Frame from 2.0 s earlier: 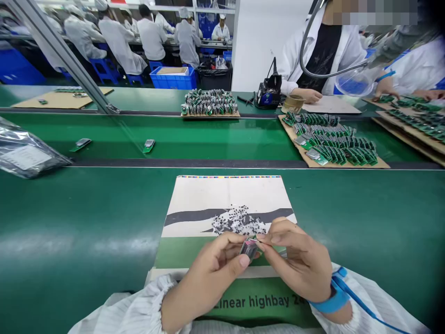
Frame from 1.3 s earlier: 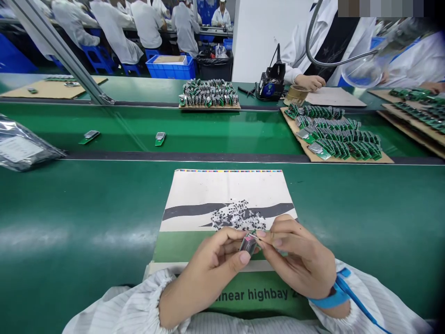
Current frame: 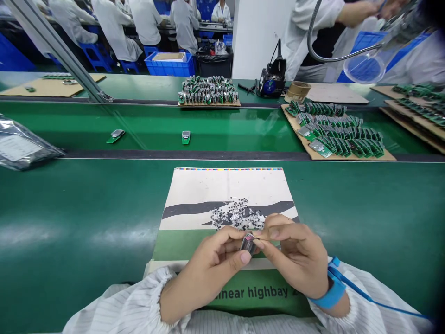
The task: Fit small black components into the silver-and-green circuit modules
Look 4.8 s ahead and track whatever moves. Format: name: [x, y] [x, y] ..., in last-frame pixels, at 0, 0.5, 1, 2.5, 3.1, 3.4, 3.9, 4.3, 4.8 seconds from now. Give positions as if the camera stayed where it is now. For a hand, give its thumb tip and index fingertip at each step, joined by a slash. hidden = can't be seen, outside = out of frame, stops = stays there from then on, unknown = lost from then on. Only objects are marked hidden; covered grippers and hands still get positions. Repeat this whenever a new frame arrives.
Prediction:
silver-and-green circuit module: [248, 244] [251, 244] [253, 244] [325, 187] [325, 187] [325, 187] hidden hidden hidden
silver-and-green circuit module: [186, 137] [186, 137] [186, 137] [213, 168] [210, 156] [207, 140] [198, 95] hidden hidden
silver-and-green circuit module: [116, 135] [116, 135] [116, 135] [116, 135] [176, 134] [171, 123] hidden hidden hidden
left hand: [250, 253]/[255, 246] [251, 255]/[256, 247] [250, 257]/[254, 252] [212, 166]/[212, 161] [175, 126]/[171, 127] [179, 122]/[176, 126] [234, 132]/[201, 132] [291, 210]/[245, 199] [299, 215]/[245, 205]
right hand: [264, 241]/[272, 242] [265, 242]/[269, 227] [263, 241]/[268, 226] [230, 199]/[232, 199] [236, 183]/[232, 190] [251, 169]/[243, 171] [306, 169]/[297, 178] [332, 190]/[357, 188] [336, 196]/[364, 233]

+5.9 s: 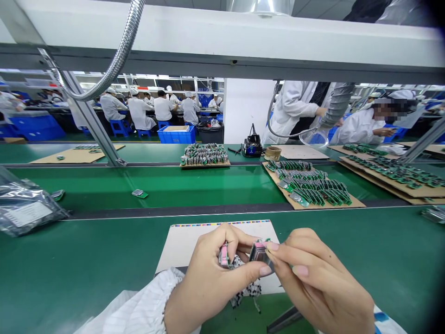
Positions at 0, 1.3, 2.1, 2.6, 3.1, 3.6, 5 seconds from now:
silver-and-green circuit module: [224, 254] [231, 269] [227, 223] [211, 208] [199, 197] [190, 188] [232, 244]
silver-and-green circuit module: [261, 256] [258, 251] [254, 223] [276, 231] [289, 235] stops
silver-and-green circuit module: [140, 194] [140, 194] [140, 194] [188, 191] [194, 191] [200, 171] [257, 246]
left hand: [268, 270]/[228, 265] [258, 261]/[234, 274] [244, 224]/[225, 224] [186, 189]/[179, 190] [194, 186]/[191, 188] [203, 168]/[196, 173] [270, 268]/[260, 247]
right hand: [282, 252]/[285, 277] [270, 246]/[280, 233] [259, 222]/[257, 222] unknown

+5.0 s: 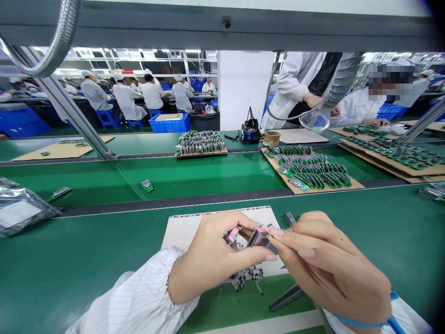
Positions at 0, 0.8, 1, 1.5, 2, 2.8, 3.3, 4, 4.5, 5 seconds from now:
silver-and-green circuit module: [232, 236] [233, 237] [233, 237] [241, 246] [237, 216] [203, 195] [192, 188] [201, 195] [211, 210] [228, 234]
silver-and-green circuit module: [260, 239] [259, 236] [261, 236] [259, 235] [255, 214] [281, 219] stops
silver-and-green circuit module: [147, 186] [147, 186] [147, 186] [147, 186] [147, 186] [204, 183] [201, 183] [213, 187] [229, 207] [255, 237]
left hand: [273, 258]/[262, 238] [273, 256]/[262, 242] [273, 255]/[261, 240] [272, 245]/[262, 239] [262, 225]/[253, 209] [203, 178]/[198, 178] [200, 174]/[202, 175] [215, 184]/[213, 185] [236, 208]/[232, 199] [260, 250]/[251, 238]
right hand: [286, 239]/[279, 247] [278, 237]/[296, 234] [279, 237]/[296, 221] [271, 229]/[285, 221] [261, 212]/[262, 201] [254, 234]/[254, 230] [243, 240]/[245, 243] [246, 233]/[244, 240] [261, 227]/[259, 234] [283, 232]/[278, 238]

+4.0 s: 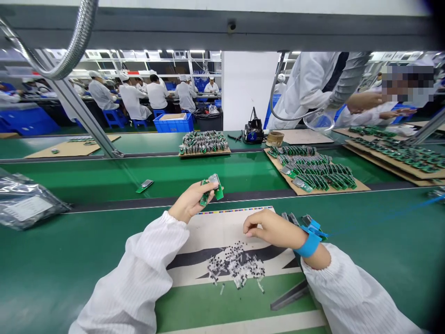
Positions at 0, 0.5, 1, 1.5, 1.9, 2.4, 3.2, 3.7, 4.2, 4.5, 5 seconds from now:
silver-and-green circuit module: [204, 194] [215, 209] [230, 232] [232, 238] [232, 240] [232, 242] [236, 247] [239, 236] [222, 175] [219, 182] [215, 195]
silver-and-green circuit module: [216, 186] [233, 206] [258, 234] [261, 240] [261, 242] [261, 242] [258, 236] [255, 227] [283, 219] [285, 229] [278, 221]
silver-and-green circuit module: [145, 186] [145, 186] [145, 186] [145, 186] [145, 186] [145, 186] [145, 186] [145, 186] [214, 179] [227, 177] [224, 179]
left hand: [218, 183]/[216, 184] [239, 207]/[235, 199] [262, 249]/[253, 237] [264, 255]/[255, 241] [264, 258]/[255, 244] [265, 259]/[256, 248] [259, 248]/[258, 242] [257, 234]/[258, 227] [234, 180]/[230, 182] [230, 179]/[227, 175] [230, 176]/[225, 180]
right hand: [248, 232]/[246, 239] [263, 226]/[261, 233] [286, 231]/[280, 236] [279, 236]/[283, 257] [278, 236]/[283, 258] [273, 233]/[289, 239] [270, 233]/[281, 221] [263, 221]/[265, 214] [274, 205]/[274, 199] [268, 210]/[271, 209] [238, 243]/[240, 244]

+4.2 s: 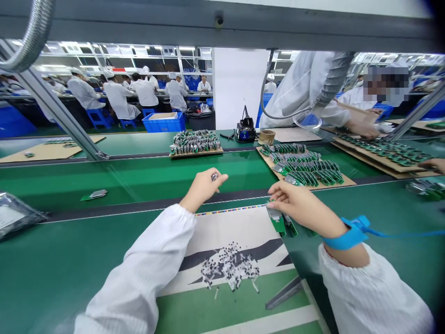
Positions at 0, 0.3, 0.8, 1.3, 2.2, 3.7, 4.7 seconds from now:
silver-and-green circuit module: [214, 176] [212, 183] [207, 197] [201, 215] [216, 232] [227, 265] [228, 268]
silver-and-green circuit module: [276, 218] [278, 227] [271, 220] stops
silver-and-green circuit module: [205, 180] [220, 178] [216, 180] [212, 201] [234, 241] [243, 258] [242, 256]
left hand: [227, 180]/[222, 182] [224, 179]/[220, 176] [223, 177]/[218, 180] [222, 195]/[216, 201] [241, 239]/[238, 233] [251, 268]/[250, 259] [251, 262]/[246, 261]
right hand: [267, 205]/[267, 198] [262, 210]/[265, 208] [232, 244]/[235, 246] [239, 233]/[235, 238] [261, 232]/[259, 241] [271, 255]/[260, 269] [258, 246]/[264, 244]

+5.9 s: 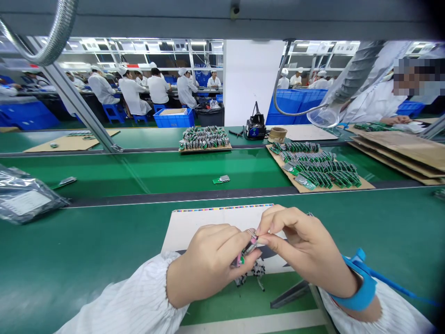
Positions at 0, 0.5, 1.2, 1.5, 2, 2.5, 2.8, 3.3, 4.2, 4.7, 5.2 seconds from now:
silver-and-green circuit module: [238, 260] [229, 196] [220, 175] [217, 169] [207, 195] [222, 219] [223, 235] [230, 225] [230, 247] [231, 249] [231, 251]
silver-and-green circuit module: [250, 242] [265, 202] [272, 217] [272, 217] hidden hidden hidden hidden hidden hidden hidden
silver-and-green circuit module: [222, 179] [222, 179] [244, 180] [226, 178] [222, 186] [248, 205] [251, 218] [263, 229] hidden hidden hidden
left hand: [255, 248]/[252, 247] [245, 204]/[242, 190] [237, 178]/[235, 176] [226, 168]/[226, 168] [211, 180]/[214, 181] [240, 210]/[238, 195] [248, 215]/[242, 212] [257, 229]/[260, 221] [270, 268]/[260, 246] [270, 269]/[261, 251] [261, 262]/[261, 250]
right hand: [260, 234]/[274, 241] [265, 201]/[270, 199] [248, 234]/[247, 231] [246, 235]/[245, 238] [244, 213]/[243, 219] [255, 200]/[253, 206] [255, 204]/[252, 210] [270, 212]/[268, 212] [285, 242]/[281, 258] [283, 239]/[283, 261] [273, 246]/[286, 231]

